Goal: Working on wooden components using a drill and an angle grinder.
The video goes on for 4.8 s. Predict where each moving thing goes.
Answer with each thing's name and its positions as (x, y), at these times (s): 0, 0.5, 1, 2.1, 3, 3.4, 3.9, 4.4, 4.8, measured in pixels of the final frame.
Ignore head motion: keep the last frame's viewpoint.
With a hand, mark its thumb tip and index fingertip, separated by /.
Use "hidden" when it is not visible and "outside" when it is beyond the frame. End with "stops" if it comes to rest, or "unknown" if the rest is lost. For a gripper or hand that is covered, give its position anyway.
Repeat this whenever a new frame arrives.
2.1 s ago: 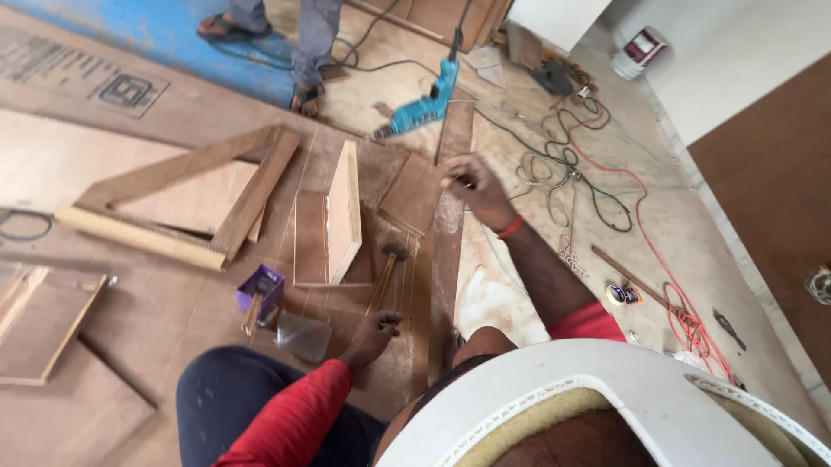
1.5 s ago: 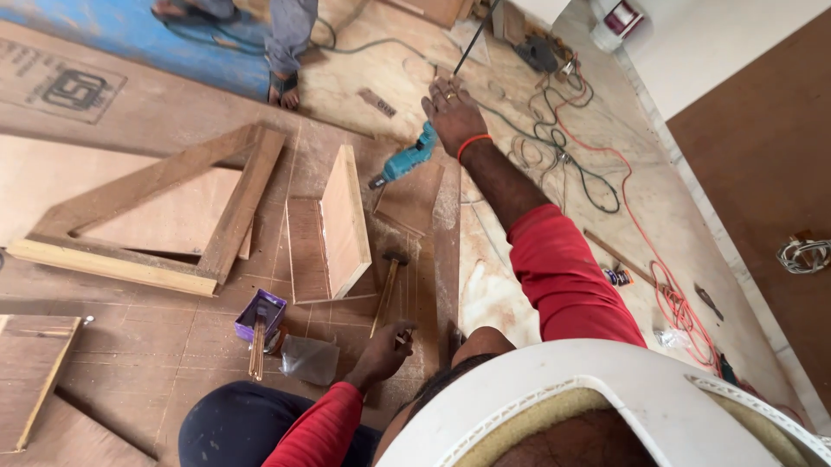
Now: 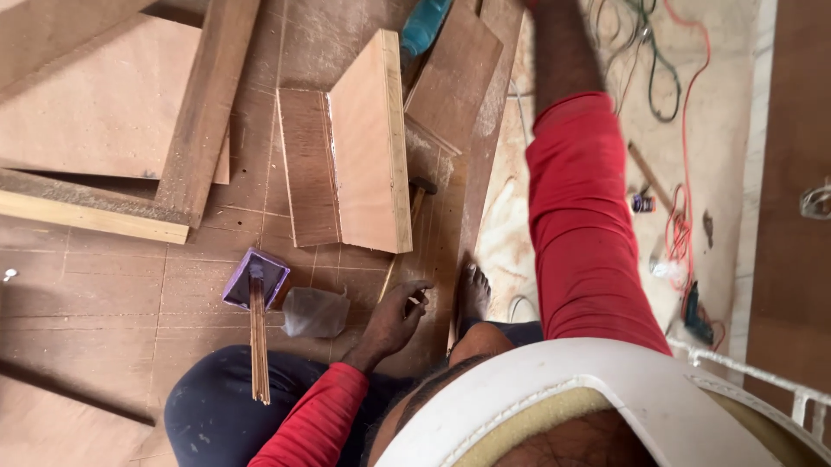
teal electric drill: (425, 23) hidden hidden (588, 305) (461, 339) (464, 335) (453, 329) (447, 335) (443, 318)
steel twist drill bit: hidden hidden hidden (586, 253) (492, 265) (486, 245) (479, 242) (466, 244) (449, 240)
black and green power cord: outside outside outside outside (504, 196) (492, 147) (566, 195) (641, 294) (569, 295)
left hand: (424, 305)/(431, 281) (426, 296)/(431, 273) (426, 299)/(432, 274) (440, 314)/(444, 310) (478, 343)/(476, 321) (483, 323)/(484, 309) (472, 311)/(467, 308) (463, 310)/(461, 306) (453, 288)/(454, 286)

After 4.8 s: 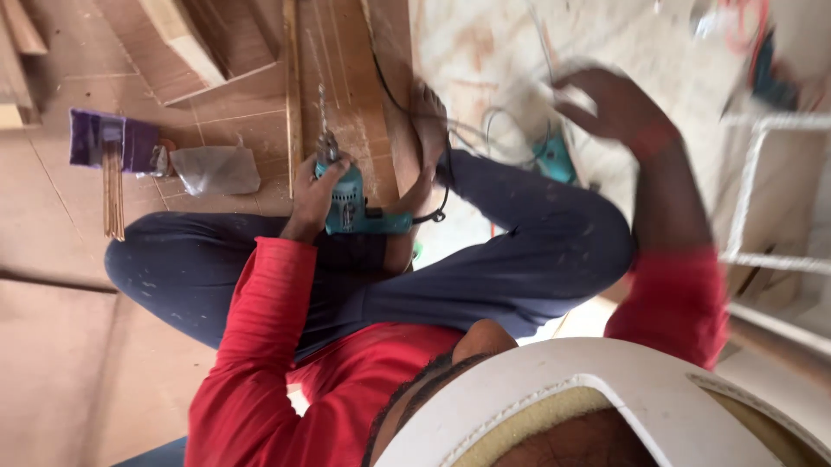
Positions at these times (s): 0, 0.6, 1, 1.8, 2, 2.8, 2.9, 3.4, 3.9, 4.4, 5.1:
teal electric drill: (343, 197) (360, 176) (334, 186) (326, 187) (328, 188) (331, 186) (332, 185) (336, 185) (333, 184) (381, 169) (385, 175)
metal chuck key: hidden hidden (378, 53) (325, 138) (333, 140) (331, 130) (328, 132) (328, 130) (331, 132) (382, 119) (376, 133)
steel twist drill bit: (322, 106) (318, 92) (283, 108) (283, 109) (287, 107) (293, 99) (294, 100) (306, 101) (311, 104) (351, 93) (363, 105)
black and green power cord: (474, 136) (518, 118) (502, 78) (465, 101) (467, 106) (470, 107) (469, 106) (469, 108) (467, 111) (565, 96) (560, 105)
left hand: (343, 162)/(348, 160) (337, 128)/(344, 116) (325, 135)/(327, 129) (325, 133)/(321, 131) (328, 133)/(323, 131) (317, 137)/(308, 119) (323, 138)/(310, 120) (329, 150)/(312, 122) (324, 151)/(314, 125) (360, 137)/(360, 116) (368, 141)/(360, 125)
right hand: (554, 109)/(554, 85) (392, 45)/(394, 14) (381, 40)/(383, 50) (327, 143)/(326, 121) (333, 153)/(329, 134) (346, 126)/(342, 122) (342, 130)/(338, 127) (341, 134)/(339, 129) (346, 143)/(340, 140) (392, 134)/(382, 118) (383, 113)/(385, 103)

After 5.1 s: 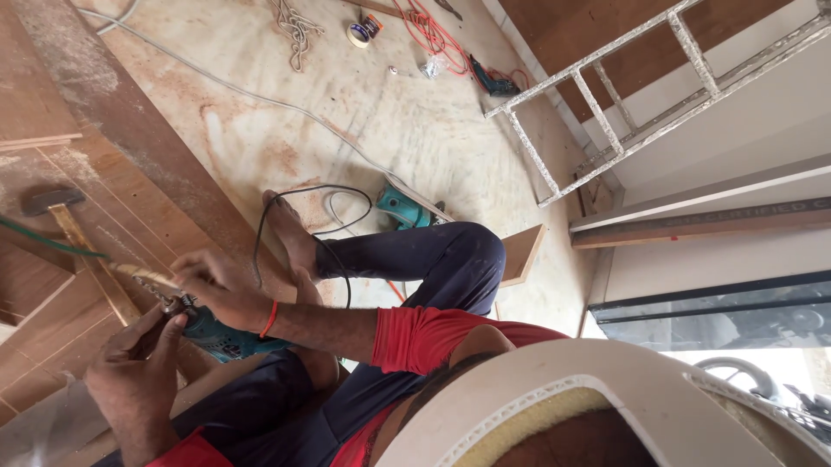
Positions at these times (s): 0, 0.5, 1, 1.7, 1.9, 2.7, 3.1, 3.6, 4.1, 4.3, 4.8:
teal electric drill: (218, 335) (226, 326) (235, 333) (221, 359) (218, 362) (232, 331) (239, 335) (233, 343) (241, 344) (222, 327) (234, 314)
metal chuck key: (186, 300) (184, 301) (195, 316) hidden hidden (204, 315) hidden hidden hidden hidden (214, 282)
steel twist drill bit: (151, 289) (133, 293) (155, 335) (172, 366) (168, 366) (174, 327) (200, 340) (198, 346) (178, 329) (170, 322) (165, 283)
black and green power cord: (338, 187) (346, 175) (342, 178) (311, 179) (308, 177) (303, 183) (295, 184) (295, 169) (295, 164) (307, 170) (317, 180)
left hand: (178, 318)/(159, 309) (174, 320)/(161, 318) (115, 320)/(118, 326) (92, 373)/(148, 332) (86, 376)/(145, 334) (106, 351)/(149, 287) (119, 341)/(175, 288) (126, 346)/(182, 290) (120, 337)/(192, 279) (111, 331)/(176, 275) (150, 298)/(186, 261)
right hand: (180, 279)/(178, 267) (167, 288)/(149, 296) (150, 306)/(156, 339) (153, 339)/(170, 356) (152, 345)/(171, 357) (169, 314)/(183, 324) (178, 335)/(216, 318) (181, 321)/(186, 327) (188, 309)/(192, 319) (183, 299)/(186, 314) (216, 298)/(189, 274)

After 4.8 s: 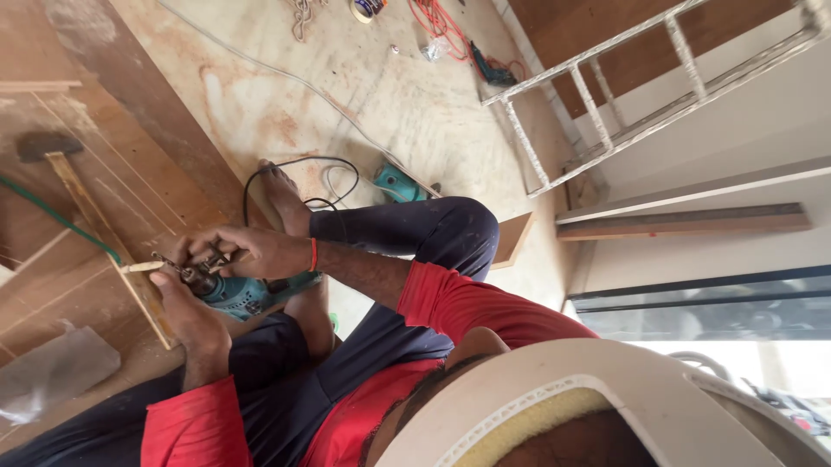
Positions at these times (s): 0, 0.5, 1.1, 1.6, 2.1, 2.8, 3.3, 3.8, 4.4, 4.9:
teal electric drill: (238, 294) (241, 290) (240, 294) (215, 310) (222, 313) (220, 310) (225, 327) (193, 335) (192, 336) (184, 335)
metal chuck key: (216, 261) (214, 266) hidden hidden (206, 275) (180, 275) (175, 282) (169, 289) (181, 300) hidden
steel twist drill bit: (165, 261) (167, 262) hidden hidden (151, 271) (137, 274) (120, 276) (112, 295) (120, 306) (115, 308)
black and green power cord: (325, 158) (329, 157) (321, 161) (289, 173) (299, 170) (301, 168) (301, 171) (255, 194) (255, 192) (249, 198)
left hand: (151, 276)/(185, 238) (170, 271)/(195, 241) (177, 268)/(200, 241) (171, 275)/(182, 260) (164, 282)/(182, 266) (172, 287)/(171, 272) (171, 292)/(158, 271) (125, 321)/(128, 289) (112, 321)/(139, 284) (120, 319)/(145, 293)
right hand: (218, 278)/(190, 252) (220, 252)/(221, 253) (234, 281)/(231, 280) (207, 275)/(221, 283) (201, 291)/(212, 295) (156, 251)/(180, 279) (179, 268)/(173, 264) (179, 301)/(168, 289) (190, 309)/(179, 292) (185, 303)/(167, 298)

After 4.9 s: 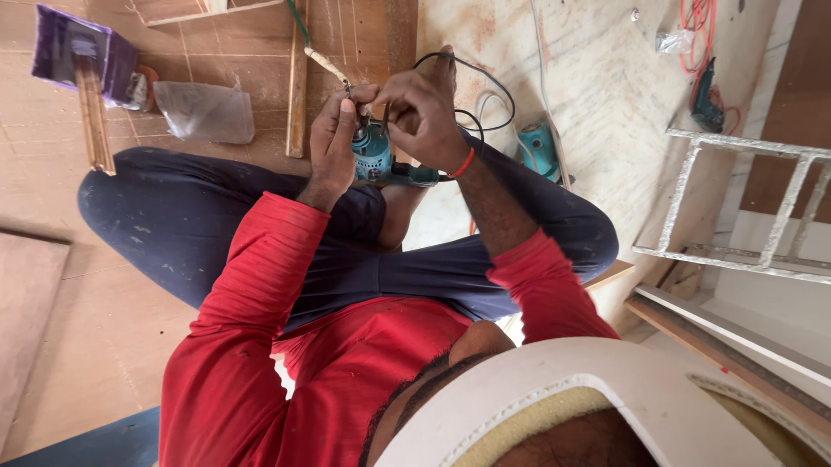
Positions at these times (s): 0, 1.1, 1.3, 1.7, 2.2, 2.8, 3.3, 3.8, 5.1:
teal electric drill: (371, 152) (381, 147) (383, 149) (391, 160) (396, 147) (366, 139) (359, 142) stops
metal chuck key: hidden hidden hidden hidden (410, 117) (350, 86) stops
steel twist drill bit: (348, 90) (372, 80) (372, 78) (382, 84) (380, 76) (328, 58) (265, 45) (293, 41) (293, 41)
black and green power cord: (487, 74) (510, 71) (512, 70) (521, 79) (522, 81) (517, 55) stops
left hand: (345, 102)/(371, 95) (360, 97)/(373, 84) (362, 98)/(377, 86) (366, 98)/(382, 92) (367, 93)/(383, 92) (320, 66)/(332, 60) (249, 61)/(236, 43) (312, 59)/(298, 27) (307, 79)/(325, 81)
right hand: (387, 126)/(381, 111) (379, 105)/(377, 119) (376, 108)/(381, 126) (376, 138)/(382, 128) (421, 92)/(413, 102) (351, 169)/(370, 115) (352, 170)/(376, 121) (353, 171)/(376, 119) (349, 168)/(374, 113)

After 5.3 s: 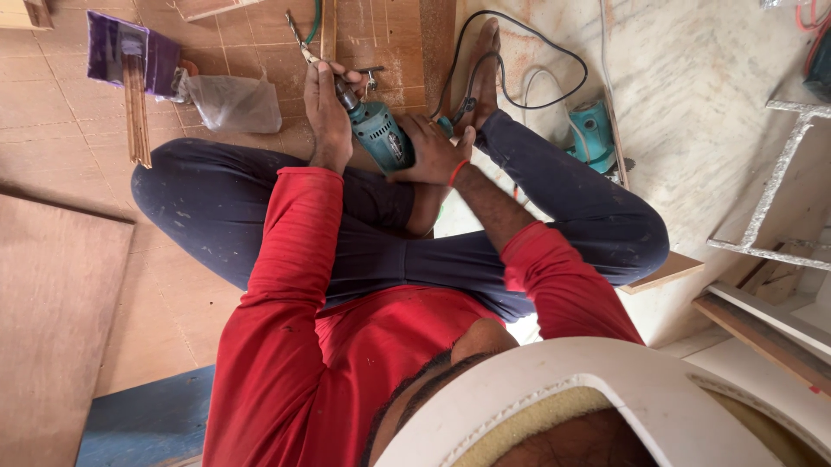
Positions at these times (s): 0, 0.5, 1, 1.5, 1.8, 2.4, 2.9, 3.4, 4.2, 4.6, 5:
teal electric drill: (380, 135) (380, 136) (379, 135) (377, 137) (374, 145) (380, 172) stops
left hand: (321, 64)/(339, 71) (322, 64)/(337, 70) (319, 66)/(335, 68) (319, 68)/(336, 73) (319, 60)/(339, 70) (349, 77)/(364, 93) stops
right hand: (387, 177)/(399, 110) (409, 176)/(403, 122) (409, 172)/(402, 120) (408, 170)/(407, 125) (403, 184)/(410, 141) (399, 210)/(408, 175) stops

